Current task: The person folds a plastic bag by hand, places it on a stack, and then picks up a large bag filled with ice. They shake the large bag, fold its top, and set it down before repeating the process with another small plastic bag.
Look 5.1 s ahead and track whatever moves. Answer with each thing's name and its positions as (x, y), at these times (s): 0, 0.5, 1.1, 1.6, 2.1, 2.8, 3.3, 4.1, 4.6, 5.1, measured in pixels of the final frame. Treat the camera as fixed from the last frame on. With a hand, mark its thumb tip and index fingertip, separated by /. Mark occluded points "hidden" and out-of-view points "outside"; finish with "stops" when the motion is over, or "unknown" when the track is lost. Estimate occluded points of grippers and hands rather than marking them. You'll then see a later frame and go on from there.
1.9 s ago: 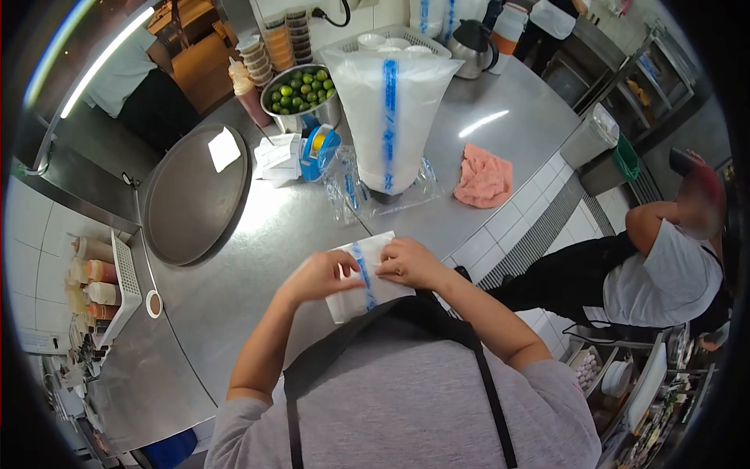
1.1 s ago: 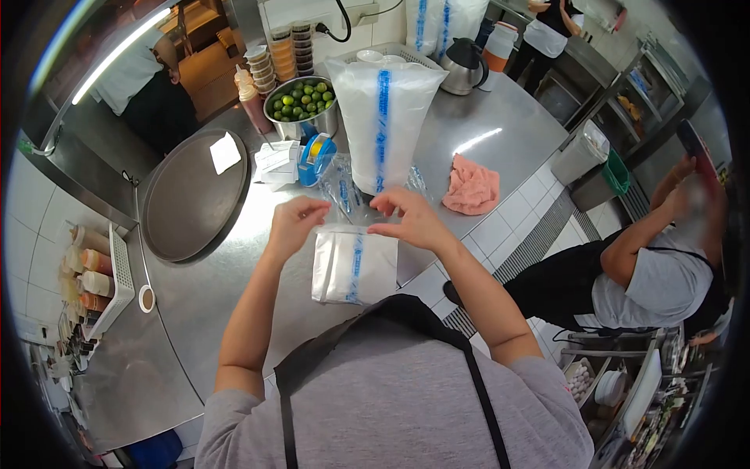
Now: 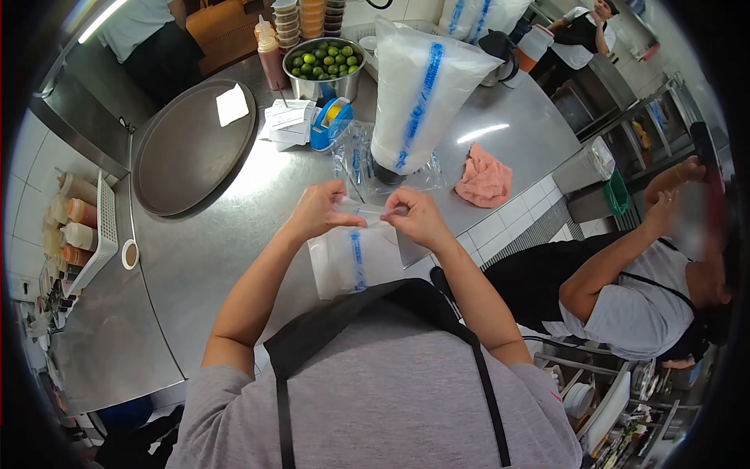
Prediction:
clear plastic bag with blue stripe: (359, 223) (360, 185) (406, 164) (428, 143) (420, 125) (418, 96) (417, 93) (411, 104) (425, 106) (425, 93)
left hand: (357, 210)/(336, 204) (343, 156)/(343, 147) (382, 99)/(362, 108) (423, 14)/(418, 33) (388, 35)/(399, 45) (397, 118)/(389, 86) (410, 164)/(415, 127) (380, 169)/(377, 105) (439, 31)/(432, 37) (427, 37)/(422, 52)
right hand: (381, 217)/(387, 208) (406, 171)/(407, 162) (507, 117)/(495, 124) (522, 67)/(524, 79) (471, 63)/(454, 62) (449, 137)/(476, 111) (403, 152)/(442, 113) (416, 184)/(436, 152) (452, 45)/(456, 42) (454, 50)/(448, 52)

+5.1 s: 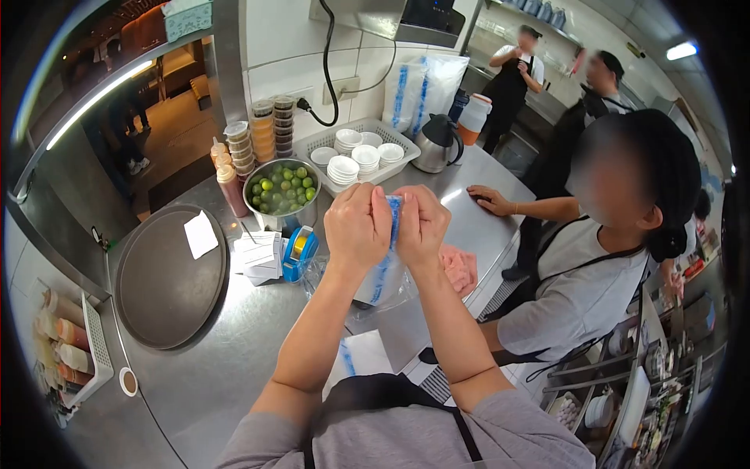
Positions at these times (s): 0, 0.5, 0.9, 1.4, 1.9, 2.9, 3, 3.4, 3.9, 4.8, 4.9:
clear plastic bag with blue stripe: hidden hidden hidden hidden (357, 359) (385, 371) (391, 358) (404, 304) (349, 241) (390, 206) (390, 207)
left hand: (381, 190)/(377, 203) (384, 253)/(361, 215) (377, 294)/(357, 251) (342, 366)/(334, 351) (346, 366)/(346, 348) (356, 334)/(327, 333) (361, 327)/(342, 329) (368, 209)/(362, 217) (334, 214)/(342, 210) (376, 291)/(372, 227) (379, 291)/(377, 234)
right hand: (407, 195)/(401, 196) (390, 242)/(413, 211) (378, 292)/(397, 250) (442, 290)/(443, 287) (369, 352)/(368, 347) (435, 361)/(438, 355) (450, 328)/(446, 328) (470, 220)/(468, 225) (424, 221)/(413, 224) (381, 280)/(422, 216) (376, 280)/(413, 219)

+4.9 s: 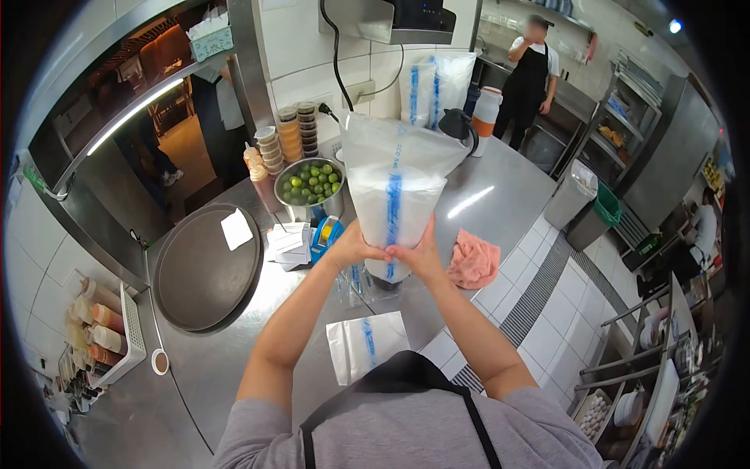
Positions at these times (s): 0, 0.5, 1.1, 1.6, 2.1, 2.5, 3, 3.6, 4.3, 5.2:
clear plastic bag with blue stripe: (396, 185) (395, 197) (391, 214) (399, 214) (396, 217) (396, 212) (398, 200) (397, 202) (397, 216) (399, 216)
left hand: (391, 262)/(390, 213) (391, 267)/(389, 227) (393, 274)/(392, 241) (374, 163)/(360, 127) (393, 166)/(393, 173) (393, 169)/(392, 174) (393, 170)/(394, 175) (391, 170)/(393, 174) (395, 202)/(380, 189) (400, 275)/(376, 231)
right hand: (386, 250)/(421, 198) (384, 255)/(408, 216) (385, 267)/(407, 228) (446, 169)/(459, 133) (408, 171)/(406, 167) (408, 173)/(403, 170) (406, 175)/(403, 170) (410, 176)/(405, 167) (388, 219)/(412, 190) (389, 262)/(408, 225)

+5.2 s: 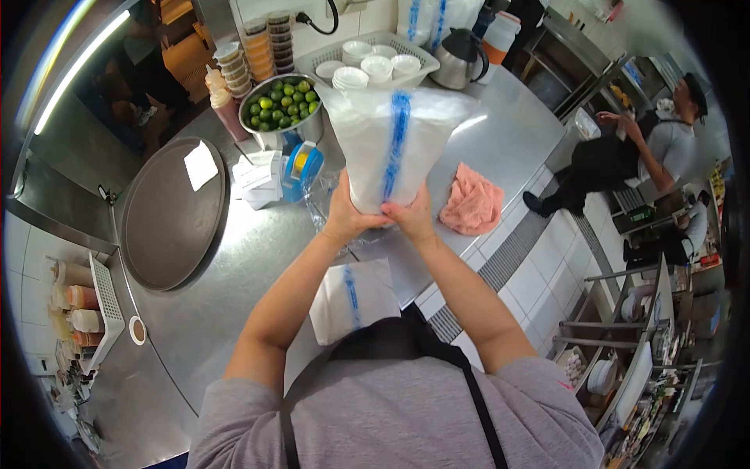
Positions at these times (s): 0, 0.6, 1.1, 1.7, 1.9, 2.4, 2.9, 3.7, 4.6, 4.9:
folded stack of plastic bags with blue stripe: (353, 298) (349, 301) (343, 281) (343, 281) (343, 281) (343, 281) (343, 281) (343, 281) (342, 280) (350, 293)
clear plastic bag with blue stripe: hidden hidden (349, 278) (332, 250) (404, 317) (412, 175) (390, 141) (387, 147) (392, 137) (392, 137)
left hand: (390, 221)/(362, 163) (329, 311)/(327, 300) (321, 265)/(323, 257) (306, 226)/(276, 224) (335, 300)/(325, 288) (353, 69)/(360, 80) (343, 138)/(353, 138) (384, 219)/(385, 173) (316, 273)/(313, 264) (333, 282)/(330, 269)
right hand: (378, 206)/(403, 158) (379, 309)/(376, 301) (379, 267)/(380, 255) (407, 290)/(410, 284) (522, 334)/(510, 319) (478, 92)/(473, 94) (437, 143)/(420, 147) (374, 210)/(407, 162) (364, 288)/(362, 283) (373, 268)/(370, 263)

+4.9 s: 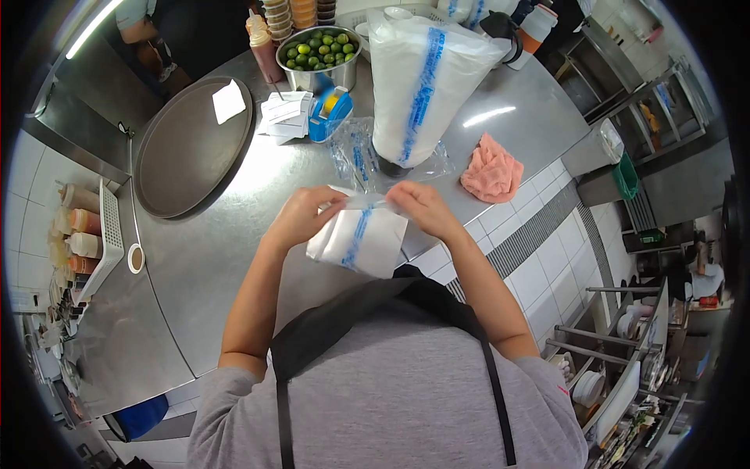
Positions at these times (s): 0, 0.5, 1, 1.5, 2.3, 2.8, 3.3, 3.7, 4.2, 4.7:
clear plastic bag with blue stripe: (364, 216) (380, 198) (456, 202) (482, 205) (445, 120) (439, 53) (438, 47) (432, 87) (417, 80) (423, 65)
left hand: (347, 213)/(345, 201) (352, 144)/(348, 141) (407, 152)/(395, 164) (453, 100)/(444, 127) (389, 24)/(390, 35) (379, 91)/(382, 101) (415, 136)/(407, 62) (401, 162)/(401, 104) outside (415, 8)/(423, 31)
right hand: (389, 206)/(387, 201) (421, 167)/(418, 163) (544, 165)/(530, 173) (575, 137)/(560, 141) (464, 57)/(448, 52) (455, 104)/(449, 107) (399, 108)/(456, 70) (394, 145)/(433, 113) (442, 27)/outside (423, 44)/(449, 25)

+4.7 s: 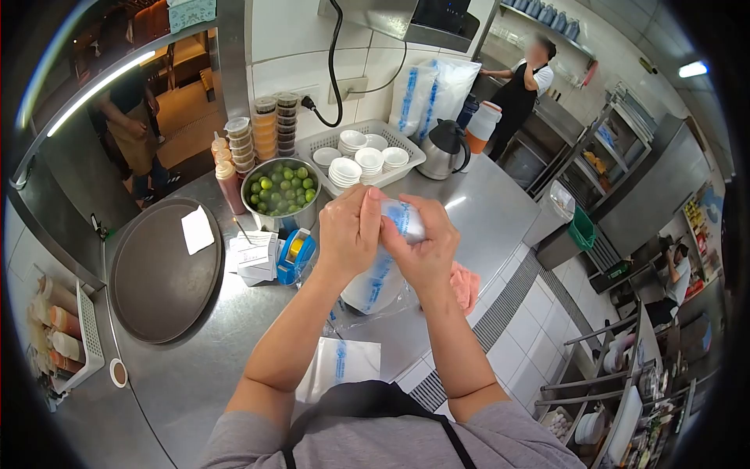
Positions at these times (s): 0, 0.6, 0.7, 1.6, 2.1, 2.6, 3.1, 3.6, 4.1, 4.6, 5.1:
clear plastic bag with blue stripe: hidden hidden hidden hidden hidden (339, 348) (336, 365) (393, 339) (403, 357) (412, 265) (379, 227)
left hand: (374, 190)/(381, 205) (373, 191)/(377, 205) (373, 191)/(377, 205) (351, 310)/(335, 272) (325, 360)/(323, 350) (324, 319)/(324, 314) (353, 323)/(339, 319) (367, 318)/(355, 311) (365, 275)/(361, 286) (342, 198)/(350, 205) (352, 276)/(346, 227)
right hand: (382, 223)/(406, 198) (381, 219)/(402, 207) (382, 219)/(402, 207) (401, 305)/(412, 276) (363, 381)/(358, 373) (366, 341)/(369, 330) (369, 330)/(373, 320) (421, 323)/(422, 321) (493, 292)/(484, 292) (428, 222)/(417, 221) (411, 265)/(433, 232)

